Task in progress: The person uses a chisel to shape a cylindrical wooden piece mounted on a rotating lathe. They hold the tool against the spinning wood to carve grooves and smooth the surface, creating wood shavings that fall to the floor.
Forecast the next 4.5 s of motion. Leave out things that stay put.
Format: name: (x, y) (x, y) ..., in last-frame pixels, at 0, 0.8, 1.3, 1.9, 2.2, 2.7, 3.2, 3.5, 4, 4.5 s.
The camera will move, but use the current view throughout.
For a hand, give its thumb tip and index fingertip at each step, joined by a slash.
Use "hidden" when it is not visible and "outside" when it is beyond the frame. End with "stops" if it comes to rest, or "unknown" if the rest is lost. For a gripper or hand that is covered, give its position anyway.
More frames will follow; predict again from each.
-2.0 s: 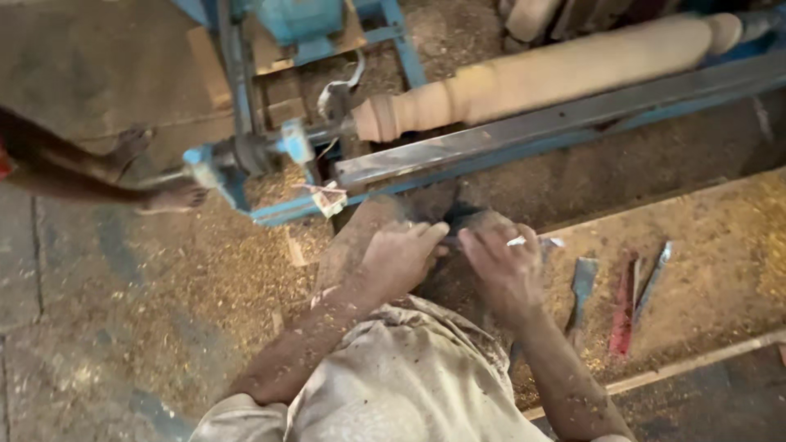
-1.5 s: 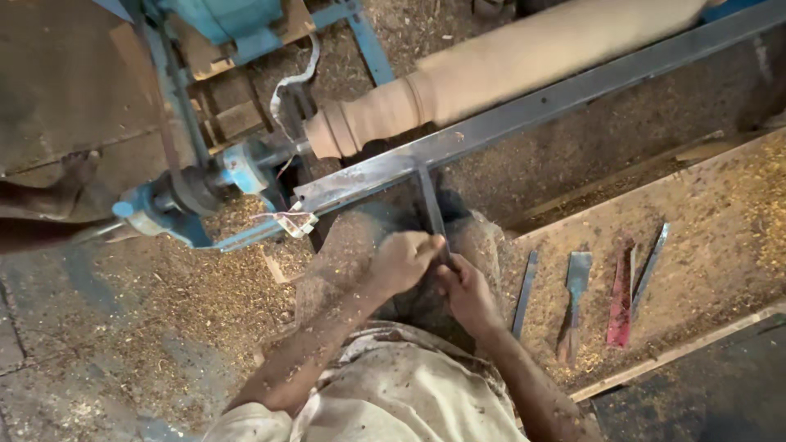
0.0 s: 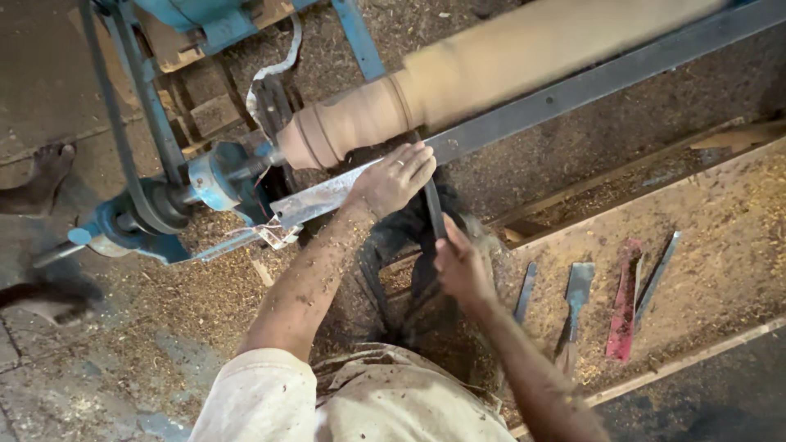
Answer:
right hand: (436, 245)/(436, 216) (442, 236)/(438, 212) (440, 233)/(436, 206) (448, 231)/(444, 204) (443, 230)/(440, 204) (441, 229)/(438, 203) stops

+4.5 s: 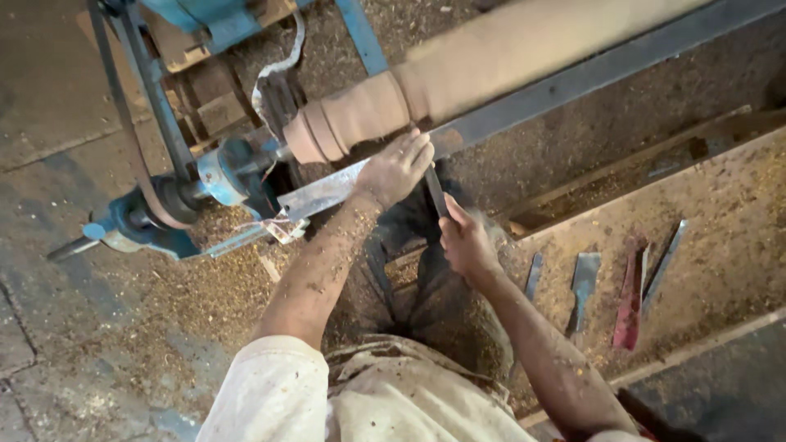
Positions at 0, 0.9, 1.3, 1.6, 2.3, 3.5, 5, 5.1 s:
right hand: (441, 227)/(439, 201) (455, 214)/(451, 191) (446, 220)/(442, 196) (441, 222)/(432, 197) (461, 219)/(453, 195) (451, 216)/(445, 195) (440, 218)/(434, 195) (441, 217)/(436, 192)

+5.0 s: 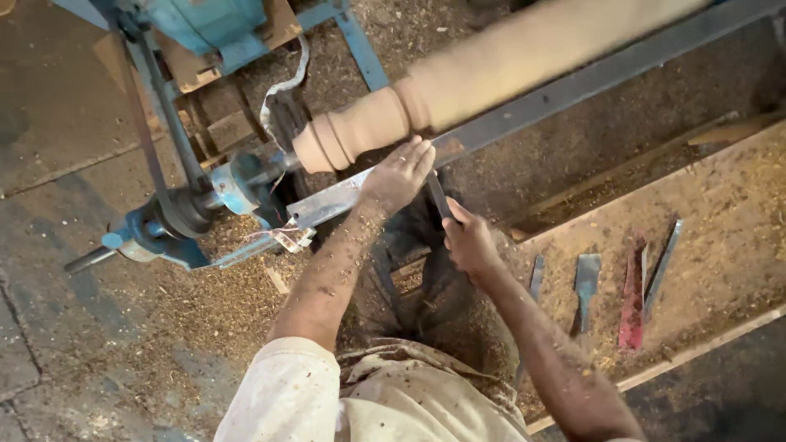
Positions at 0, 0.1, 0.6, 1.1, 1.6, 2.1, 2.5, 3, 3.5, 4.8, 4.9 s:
long dark steel chisel: (442, 204) (442, 202) (460, 220) (448, 198) (453, 190) (442, 198) (435, 205) (448, 199) (434, 209) stops
left hand: (424, 168)/(428, 144) (426, 169)/(427, 144) (445, 206)/(453, 184) (462, 224)/(455, 229) (414, 179)/(427, 150) stops
right hand: (443, 220)/(438, 197) (444, 218)/(439, 195) (474, 239)/(469, 215) (469, 242)/(466, 231) (468, 209)/(460, 194) (451, 220)/(444, 203) (439, 223)/(430, 205) (458, 216)/(447, 199) (438, 224)/(428, 207) (437, 224)/(432, 202) (437, 224)/(432, 202)

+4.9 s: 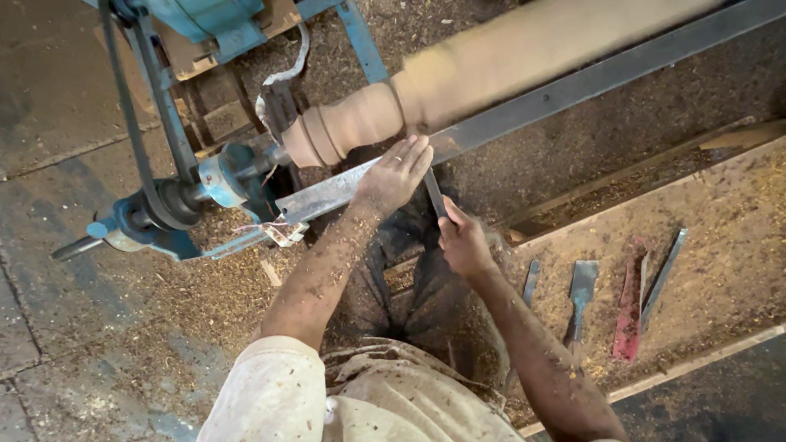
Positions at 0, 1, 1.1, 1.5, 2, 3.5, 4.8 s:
long dark steel chisel: (438, 201) (451, 193) (448, 193) (441, 199) (434, 199) (431, 198) (412, 207)
right hand: (439, 221)/(435, 199) (463, 211)/(450, 191) (461, 213)/(450, 194) (446, 217)/(438, 198) (437, 216)/(431, 195) (435, 214)/(426, 194) (407, 236)/(413, 210)

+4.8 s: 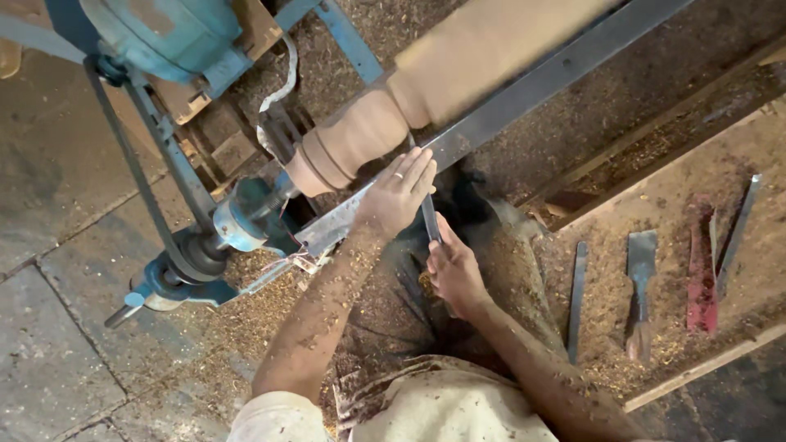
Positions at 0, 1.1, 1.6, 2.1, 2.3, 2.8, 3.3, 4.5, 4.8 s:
long dark steel chisel: (430, 216) (434, 213) (432, 212) (433, 216) (435, 218) (453, 206) stops
right hand: (430, 248)/(432, 218) (434, 236)/(433, 209) (431, 236)/(429, 207) (431, 234)/(428, 205) (434, 236)/(430, 208) (458, 229)/(453, 201) (458, 225)/(448, 199) (460, 222)/(451, 194) (462, 222)/(456, 194)

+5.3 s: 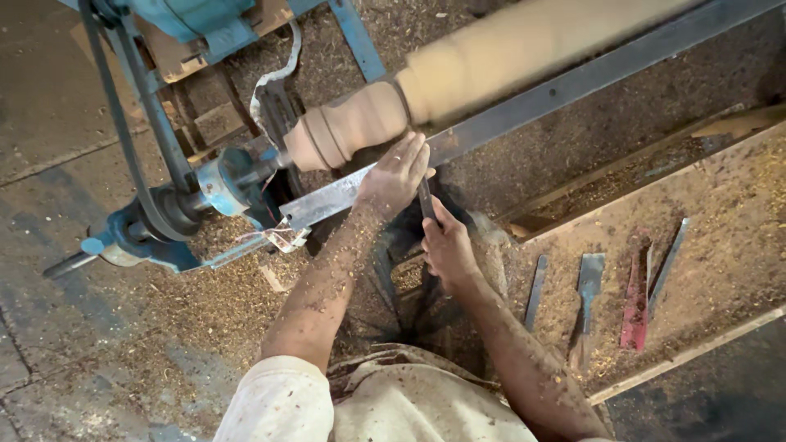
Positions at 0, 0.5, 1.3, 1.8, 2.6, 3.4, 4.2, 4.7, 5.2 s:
left hand: (432, 172)/(423, 143) (433, 174)/(424, 141) (433, 174)/(424, 142) (434, 173)/(424, 143) (435, 236)/(428, 244) (415, 181)/(428, 153) stops
right hand: (425, 222)/(421, 195) (425, 219)/(423, 191) (426, 220)/(421, 193) (425, 219)/(422, 194) (434, 254)/(425, 240) (432, 229)/(431, 204) (434, 227)/(428, 205) (435, 229)/(433, 204) (441, 226)/(437, 199)

